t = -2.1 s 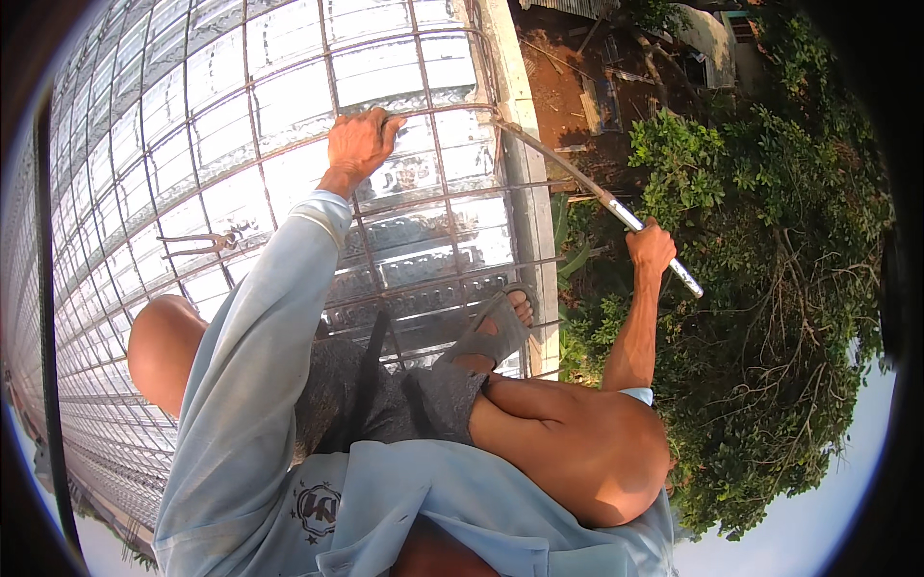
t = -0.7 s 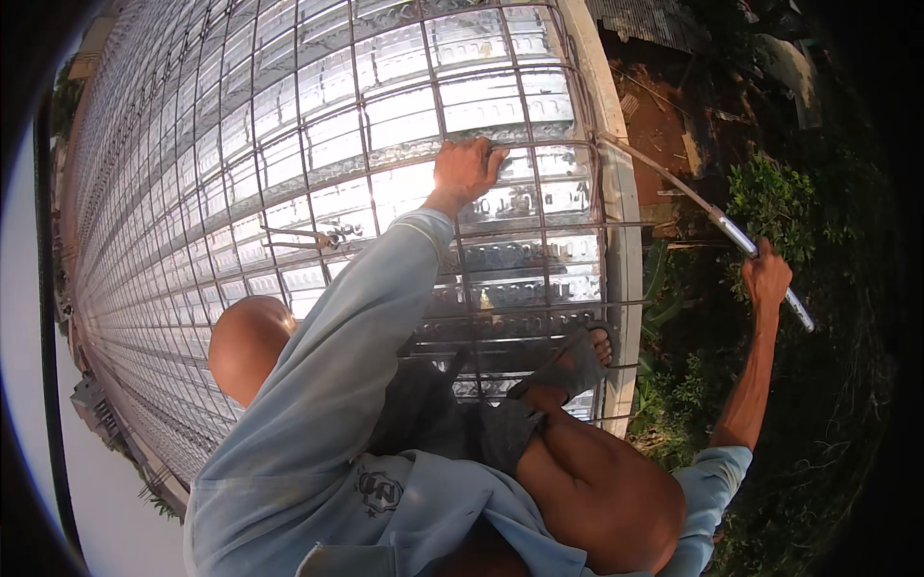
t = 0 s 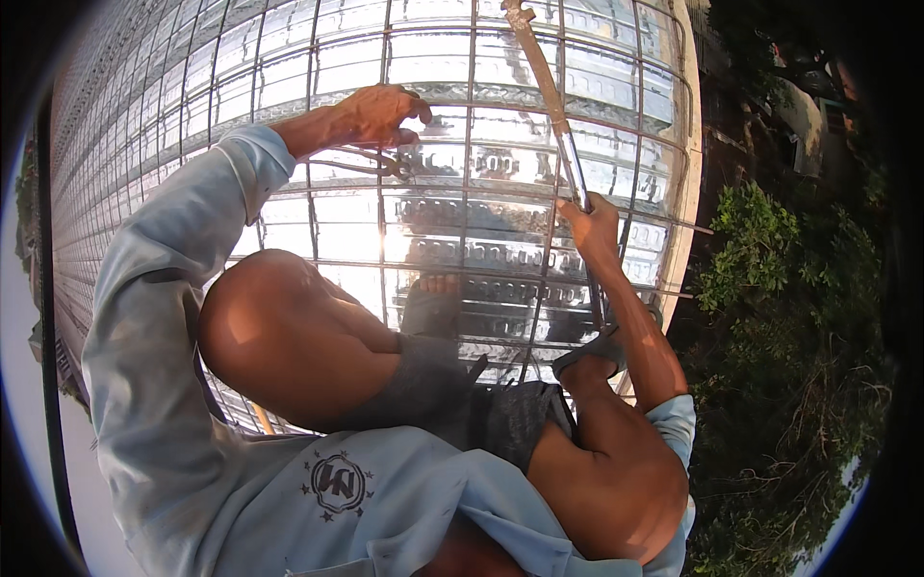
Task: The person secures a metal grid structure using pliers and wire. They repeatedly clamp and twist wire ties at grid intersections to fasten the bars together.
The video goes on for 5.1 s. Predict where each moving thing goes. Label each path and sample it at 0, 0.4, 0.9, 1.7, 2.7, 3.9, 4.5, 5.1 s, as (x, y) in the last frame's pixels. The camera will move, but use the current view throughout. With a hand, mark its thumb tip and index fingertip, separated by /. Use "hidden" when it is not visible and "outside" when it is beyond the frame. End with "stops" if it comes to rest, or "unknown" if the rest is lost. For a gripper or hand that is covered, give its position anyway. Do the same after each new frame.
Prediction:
long rebar bending tool with silver handle: (570, 156) (545, 180) (551, 175) stops
thin tie wire: hidden hidden (561, 180) (641, 225) (668, 198) (676, 199) (671, 183) (683, 186)
left hand: (415, 129)/(426, 113) (417, 185)/(418, 176) (556, 176)/(544, 182) (616, 209)/(622, 213) (649, 177)/(642, 181) (671, 203)/(676, 189) (673, 213)/(674, 203) (673, 182)/(669, 183)
right hand: (563, 205)/(574, 213) (545, 225)/(560, 217) (572, 211)/(572, 192) (659, 239)/(648, 231) (684, 197)/(684, 199) (677, 205)/(686, 203) (675, 172)/(674, 168) (699, 199)/(703, 197)

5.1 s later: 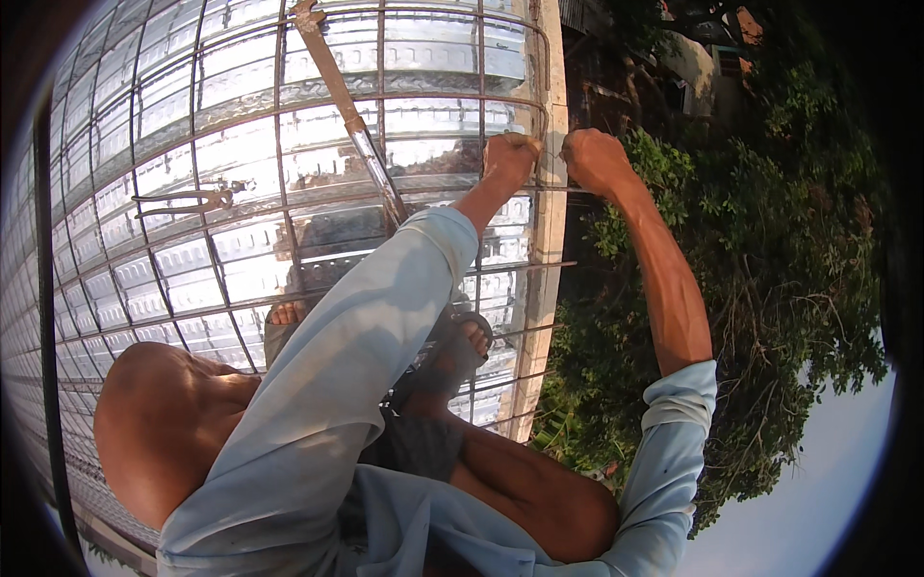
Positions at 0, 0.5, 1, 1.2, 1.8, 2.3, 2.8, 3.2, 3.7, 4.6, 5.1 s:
rusty metal pliers: (189, 201) (189, 201) (189, 201) (189, 201) (182, 196) (323, 143) (600, 144) (599, 165) (591, 164) (573, 158) (559, 197)
thin tie wire: (550, 149) (538, 154) (551, 173) (549, 152) hidden hidden hidden hidden (541, 151) (547, 155) (549, 158)
left hand: (538, 146)/(534, 148) (540, 154)/(544, 160) (549, 149)/(549, 165) (539, 143)/(533, 149) (229, 220)/(243, 189) (373, 103)/(379, 91) (344, 31)/(338, 3) (280, 91)/(276, 67) (288, 103)/(278, 73) stops
right hand: (570, 160)/(574, 157) (547, 144)/(553, 141) (557, 173)/(564, 183) (564, 154)/(583, 151) (409, 225)/(415, 210) (403, 216)/(420, 159) (604, 181)/(605, 166) (628, 187)/(623, 182) (614, 175)/(615, 173) (608, 167)/(606, 165) (557, 213)/(570, 235)

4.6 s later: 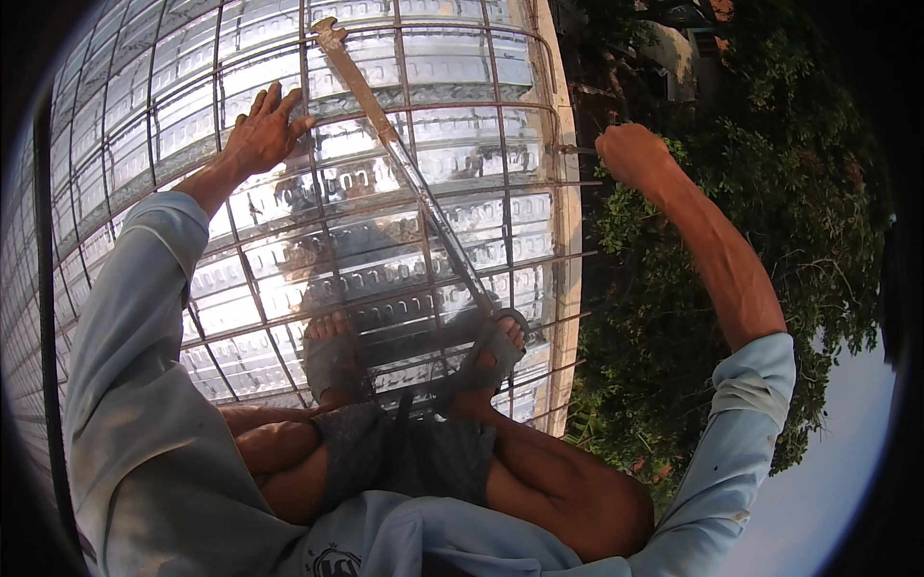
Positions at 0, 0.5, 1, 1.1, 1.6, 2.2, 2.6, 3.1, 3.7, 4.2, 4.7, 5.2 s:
rusty metal pliers: (589, 151) (579, 190) (588, 178) (586, 175) (577, 190) (588, 179) (596, 173) (595, 169) (590, 184) (595, 174) (600, 159) (600, 164)
right hand: (619, 157)/(616, 156) (576, 205)/(590, 225) (609, 209)/(606, 181) (610, 203)/(608, 187) (575, 220)/(583, 222) (608, 200)/(617, 192) (615, 192)/(624, 202) (602, 180)/(619, 199) (605, 213)/(610, 198) (607, 188)/(612, 201) (627, 174)/(626, 174) (635, 175)/(623, 174)

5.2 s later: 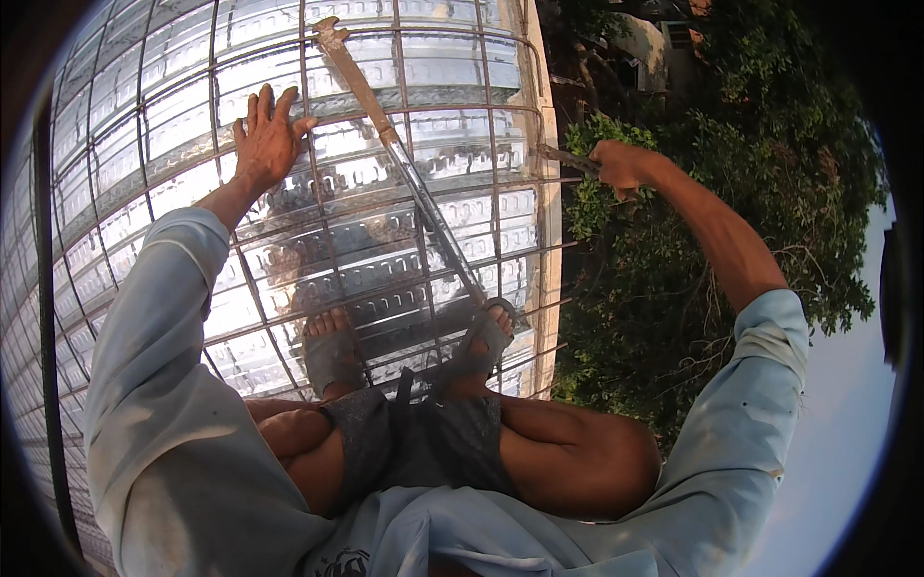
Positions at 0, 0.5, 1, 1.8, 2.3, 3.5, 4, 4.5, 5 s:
rusty metal pliers: (580, 163) (566, 182) (568, 184) (565, 182) (579, 177) (574, 161) (585, 155) (576, 179) (582, 170)
right hand: (612, 173)/(601, 171) (572, 207)/(581, 215) (576, 212)/(573, 206) (576, 206)/(576, 183) (587, 197)/(600, 202) (608, 187)/(600, 162) (611, 180)/(611, 162) (600, 193)/(603, 194) (590, 188)/(603, 194)

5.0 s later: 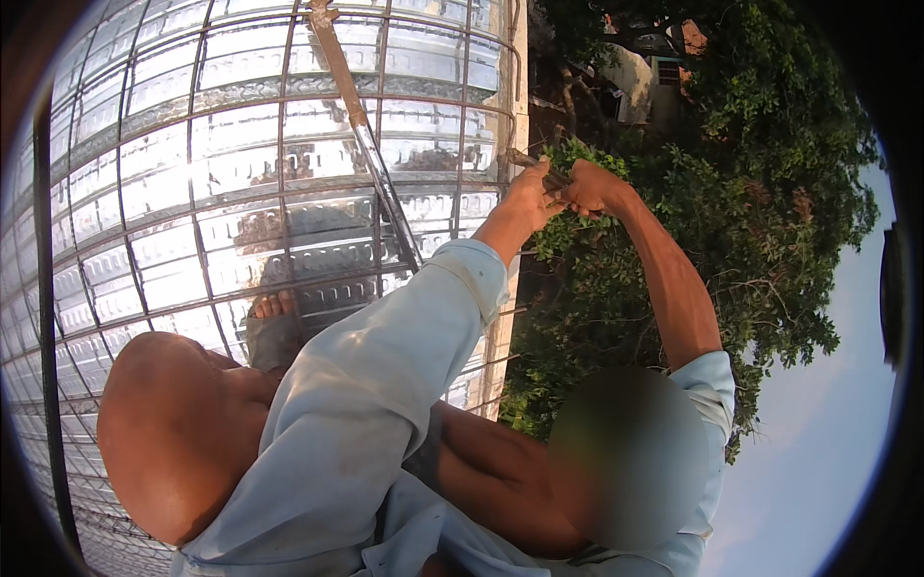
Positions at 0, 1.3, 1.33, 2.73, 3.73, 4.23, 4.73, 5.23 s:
rusty metal pliers: (550, 175) (554, 172) (557, 174) (491, 199) (421, 229) stops
thin tie wire: hidden hidden hidden hidden (526, 185) (529, 197) (522, 179) (461, 174)
left hand: (542, 160)/(552, 172) (555, 158)/(561, 168) (555, 160)/(561, 170) (465, 171)/(459, 171) (510, 184)/(507, 183) (517, 200)/(516, 202) (507, 180)/(508, 182) (456, 175)/(459, 181)
right hand: (556, 195)/(569, 202) (591, 192)/(589, 182) (592, 195)/(591, 186) (477, 245)/(467, 230) (540, 182)/(534, 188) (540, 210)/(536, 209) (531, 183)/(525, 183) (470, 157)/(463, 176)

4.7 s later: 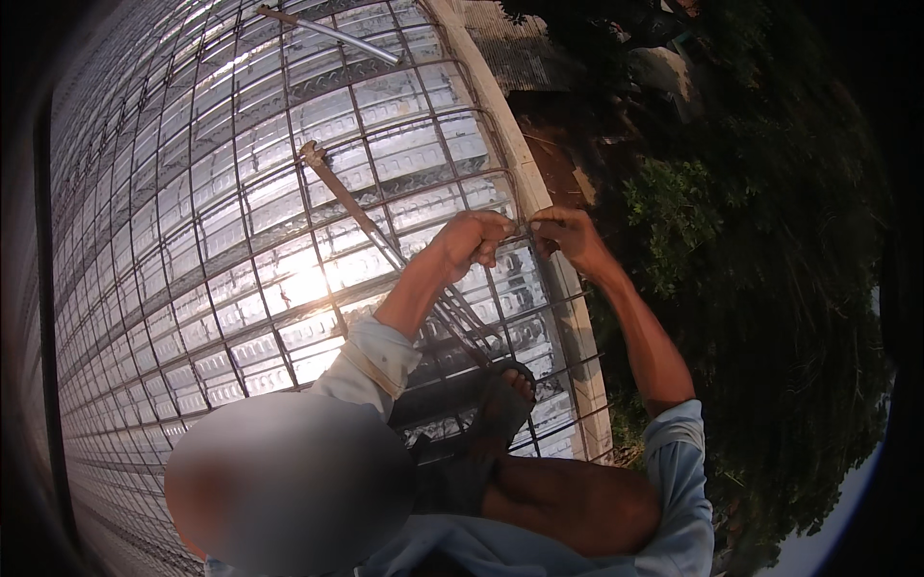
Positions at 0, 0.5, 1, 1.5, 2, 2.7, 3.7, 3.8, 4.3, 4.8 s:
thin tie wire: (523, 225) (474, 243) (433, 260) (417, 215) (403, 194) (411, 191) hidden hidden (548, 183) (506, 168)
left hand: (505, 232)/(511, 234) (464, 245)/(473, 249) (418, 267)/(414, 270) (403, 225)/(407, 227) (375, 205)/(375, 206) (399, 209)/(380, 217) (533, 178)/(524, 178) (539, 179)/(531, 180) (531, 177)/(530, 190) (480, 175)/(478, 177)
right hand: (533, 226)/(532, 227) (478, 224)/(479, 243) (454, 259)/(452, 259) (426, 204)/(423, 217) (420, 181)/(420, 189) (410, 187)/(429, 187) (556, 142)/(568, 139) (560, 148)/(569, 144) (568, 190)/(574, 190) (538, 154)/(544, 157)

